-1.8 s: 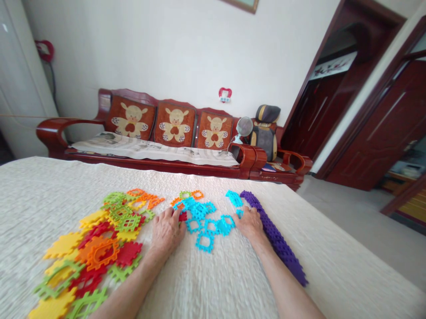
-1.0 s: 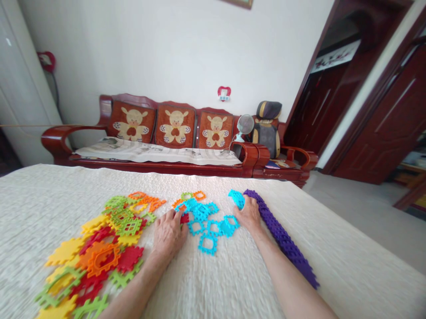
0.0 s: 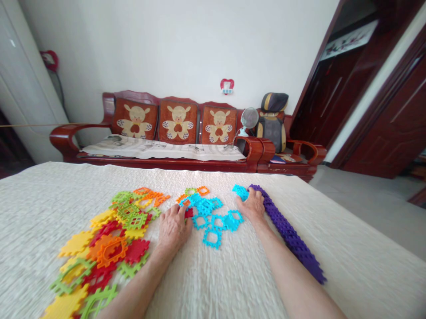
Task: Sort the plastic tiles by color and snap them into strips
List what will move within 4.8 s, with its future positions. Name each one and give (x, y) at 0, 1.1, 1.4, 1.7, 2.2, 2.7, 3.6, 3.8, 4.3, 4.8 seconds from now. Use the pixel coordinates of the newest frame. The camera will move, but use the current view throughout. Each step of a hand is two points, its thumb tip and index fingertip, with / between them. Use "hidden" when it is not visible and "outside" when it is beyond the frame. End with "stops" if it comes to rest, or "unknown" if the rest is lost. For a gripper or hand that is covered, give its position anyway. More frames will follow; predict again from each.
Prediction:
light blue frame tile: (236, 216) (248, 214) (247, 215) (248, 213) (248, 201) (247, 201) (247, 201) (247, 201) (247, 201) hidden
solid light blue tile: (230, 223) (230, 223) (230, 223) (230, 223) (230, 223) (230, 223) (234, 221) (241, 220) (238, 222) (250, 204)
right hand: (240, 196)/(249, 190) (253, 220)/(244, 207) (246, 219)/(250, 207) (248, 218)/(251, 204) (248, 205)/(253, 195) (247, 205)/(253, 196) (237, 226)/(231, 219) (244, 220)/(242, 209) (234, 225)/(242, 210) (248, 206)/(255, 198)

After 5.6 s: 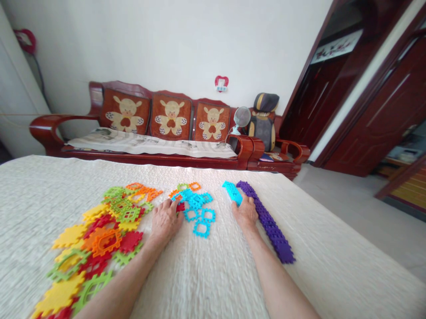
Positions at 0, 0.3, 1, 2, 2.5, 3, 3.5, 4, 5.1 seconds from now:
light blue frame tile: (208, 215) (208, 215) (208, 214) (224, 217) (224, 217) (240, 201) stops
right hand: (236, 200)/(241, 196) (235, 201)/(241, 196) (213, 221)/(208, 207) (220, 221)/(228, 210) (222, 222)/(227, 211) (237, 206)/(242, 196) (238, 207)/(243, 199) (238, 207)/(241, 200) (198, 205)/(200, 195)

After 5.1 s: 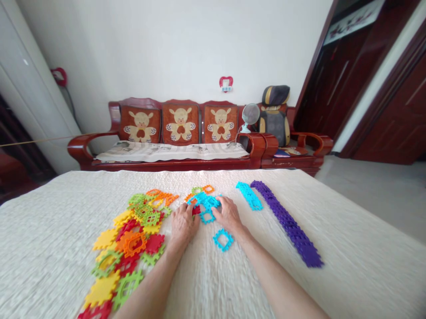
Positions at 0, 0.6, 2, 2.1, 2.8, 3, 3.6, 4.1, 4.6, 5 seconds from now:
light blue frame tile: (216, 203) (228, 213) (253, 204) (254, 205) (256, 205) stops
light blue lattice tile: (209, 203) (209, 203) (209, 203) (209, 203) (209, 203) (209, 203) (209, 203) (212, 206) (238, 220) (238, 221)
right hand: (213, 208)/(214, 198) (237, 215)/(228, 206) (248, 207)/(253, 196) (251, 206)/(256, 196) (254, 208)/(259, 199) (255, 209)/(258, 199) (252, 207)/(256, 196) (218, 213)/(210, 199) (243, 226)/(233, 212) (236, 223)/(244, 209)

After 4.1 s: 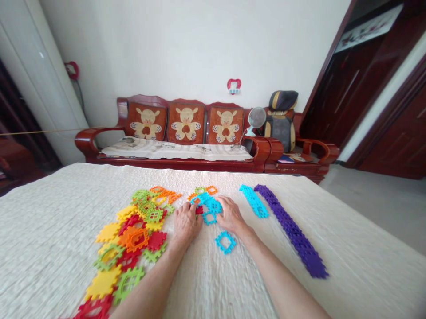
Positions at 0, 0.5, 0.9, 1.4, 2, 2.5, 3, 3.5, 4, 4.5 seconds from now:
light blue lattice tile: (215, 207) (241, 223) (241, 224) (257, 214) (261, 213) (261, 212) (263, 216) stops
light blue frame tile: (226, 242) (226, 242) (226, 242) (226, 242) (226, 242) (226, 242) (226, 242) (229, 234) (236, 230) (237, 229)
right hand: (221, 214)/(214, 200) (246, 230)/(237, 214) (239, 226)/(248, 213) (254, 217)/(260, 206) (259, 216)/(263, 207) (259, 217)/(264, 207) (240, 224)/(237, 215) (231, 240)/(223, 224) (240, 223)/(232, 222) (247, 238)/(231, 221)

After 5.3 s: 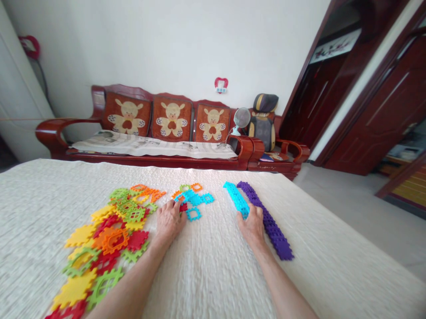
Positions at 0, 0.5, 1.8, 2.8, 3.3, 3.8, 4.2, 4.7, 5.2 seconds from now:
light blue plastic tile: (207, 198) (207, 198) (206, 198) (247, 214) stops
light blue plastic tile: hidden hidden hidden (195, 200) (195, 200) (195, 200) (195, 200) (197, 201) (203, 214)
solid light blue tile: (189, 195) (189, 195) (189, 195) (189, 195) (189, 195) (189, 195) (189, 195) (194, 197) (199, 208)
light blue frame tile: (193, 214) (193, 214) (193, 214) (193, 214) (193, 214) (193, 214) (193, 214) (195, 217) (205, 235)
light blue frame tile: (180, 198) (180, 198) (180, 198) (180, 198) (180, 198) (180, 198) (182, 200) (188, 207) (201, 219)
left hand: (183, 212)/(182, 201) (182, 212)/(182, 200) (182, 212)/(182, 201) (182, 211)/(181, 200) (182, 211)/(182, 200) (182, 212)/(182, 200) (182, 212)/(181, 209) (194, 202)/(193, 198) (197, 193)/(198, 192)
right hand: (241, 212)/(246, 204) (242, 211)/(247, 204) (206, 203)/(209, 193) (245, 218)/(249, 208) (244, 218)/(248, 209) (234, 220)/(231, 210) (232, 222)/(227, 218) stops

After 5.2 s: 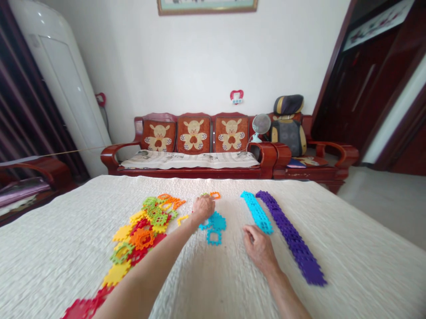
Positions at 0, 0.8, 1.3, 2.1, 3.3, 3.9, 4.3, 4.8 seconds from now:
light blue plastic tile: (218, 223) (218, 223) (231, 234) (241, 230) (265, 229) stops
solid light blue tile: (215, 217) (215, 217) (224, 225) stops
orange frame tile: (215, 195) (197, 206) (195, 210) stops
green plastic tile: (206, 196) (187, 199) stops
left hand: (213, 202)/(214, 201) (197, 213)/(200, 213) (215, 227)/(225, 219) (200, 227)/(205, 221) stops
right hand: (247, 232)/(242, 230) (247, 232)/(242, 230) (247, 232)/(242, 229) (246, 234)/(242, 229) (263, 232)/(269, 221) (264, 234)/(269, 222) (262, 233)/(267, 220) (226, 228)/(230, 226)

